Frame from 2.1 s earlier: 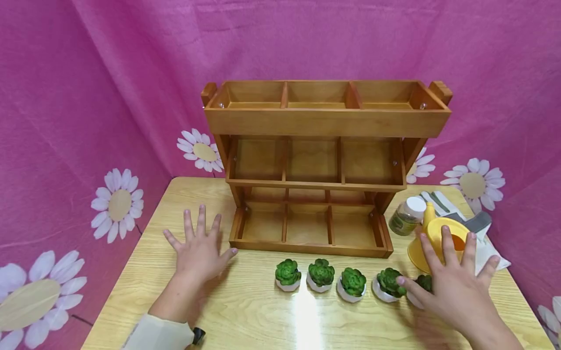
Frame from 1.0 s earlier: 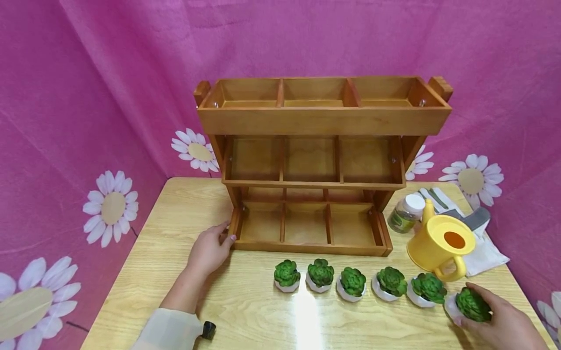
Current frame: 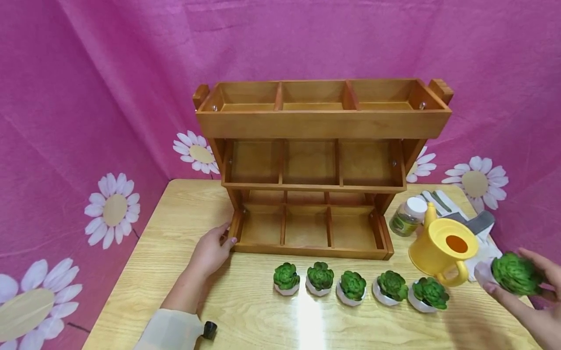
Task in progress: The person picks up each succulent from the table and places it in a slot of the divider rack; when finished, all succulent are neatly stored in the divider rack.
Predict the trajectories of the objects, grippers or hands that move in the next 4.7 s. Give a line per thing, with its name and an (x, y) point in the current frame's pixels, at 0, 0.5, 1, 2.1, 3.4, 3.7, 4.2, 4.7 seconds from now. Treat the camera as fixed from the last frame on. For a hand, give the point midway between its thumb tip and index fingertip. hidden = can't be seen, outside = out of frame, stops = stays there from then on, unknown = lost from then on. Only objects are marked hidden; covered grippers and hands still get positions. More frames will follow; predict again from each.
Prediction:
green succulent in white pot: (468, 273) (452, 226) (419, 201) (367, 165) (359, 171) stops

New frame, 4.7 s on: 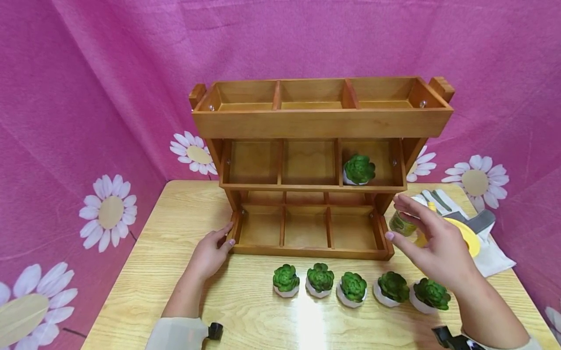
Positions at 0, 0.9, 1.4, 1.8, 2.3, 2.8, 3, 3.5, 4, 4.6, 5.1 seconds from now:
green succulent in white pot: (430, 296) (430, 296) (430, 296) (430, 296) (430, 296) (430, 294) (430, 295) (434, 291) (424, 274) (399, 251) (382, 230)
right hand: (391, 216) (403, 254) (418, 272) (424, 278) (426, 280) (422, 284) (422, 286) (426, 282) (416, 267) (394, 246) (378, 224)

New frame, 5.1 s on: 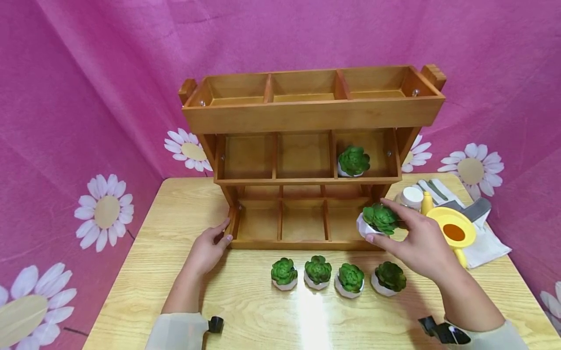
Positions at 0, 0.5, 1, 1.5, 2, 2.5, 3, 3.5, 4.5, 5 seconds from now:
green succulent in white pot: (377, 222) (356, 204) (338, 189) (316, 174) (300, 163) (289, 162) stops
right hand: (374, 216) (354, 200) (336, 187) (316, 172) (300, 161) (291, 159) (293, 162) (303, 168) (337, 204) (355, 230)

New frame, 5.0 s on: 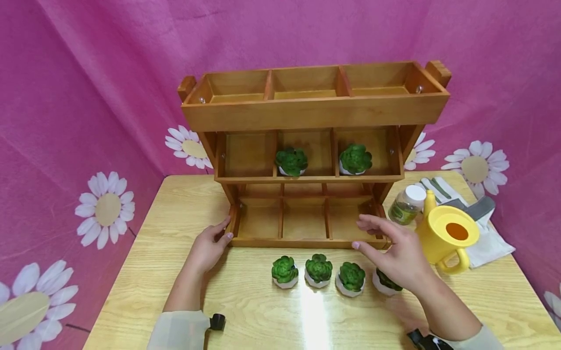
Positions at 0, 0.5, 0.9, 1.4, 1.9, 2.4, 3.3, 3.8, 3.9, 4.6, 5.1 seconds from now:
green succulent in white pot: (387, 281) (387, 281) (387, 281) (389, 275) (390, 275) (391, 271) (380, 257) (360, 248) (356, 246) (326, 235) (304, 219)
right hand: (357, 229) (371, 249) (376, 261) (378, 269) (381, 267) (384, 265) (373, 252) (354, 245) (350, 244) (322, 232) (303, 219)

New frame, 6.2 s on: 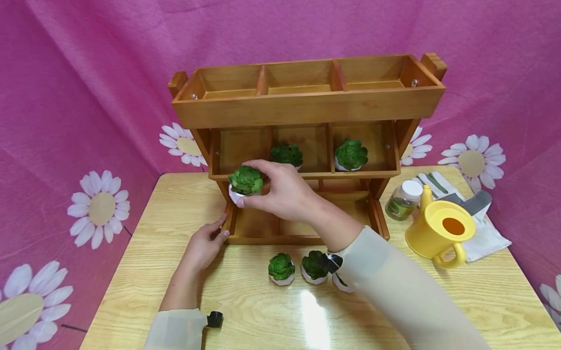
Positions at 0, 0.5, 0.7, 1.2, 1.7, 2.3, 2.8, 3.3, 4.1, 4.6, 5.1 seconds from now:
green succulent in white pot: (245, 184) (229, 171) (224, 166) (223, 155) (224, 160) (226, 160) (230, 160) stops
right hand: (246, 184) (230, 170) (226, 167) (226, 153) (230, 160) (234, 160) (242, 164) (255, 190) (286, 225) (304, 240) (321, 250)

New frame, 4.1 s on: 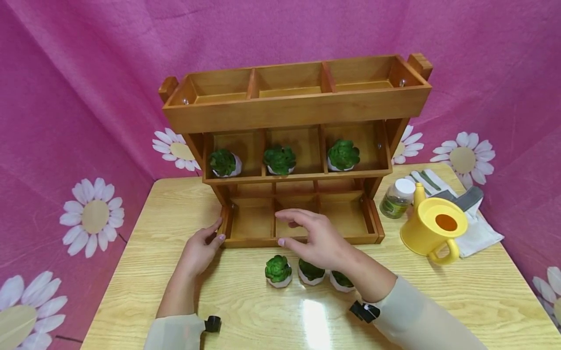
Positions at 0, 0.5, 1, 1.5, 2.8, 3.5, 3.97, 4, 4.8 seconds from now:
green succulent in white pot: (342, 280) (342, 280) (342, 280) (342, 280) (345, 272) (346, 249) (344, 234) (344, 233) (338, 218)
right hand: (281, 227) (300, 241) (317, 251) (333, 260) (342, 266) (345, 244) (344, 231) (344, 229) (339, 214)

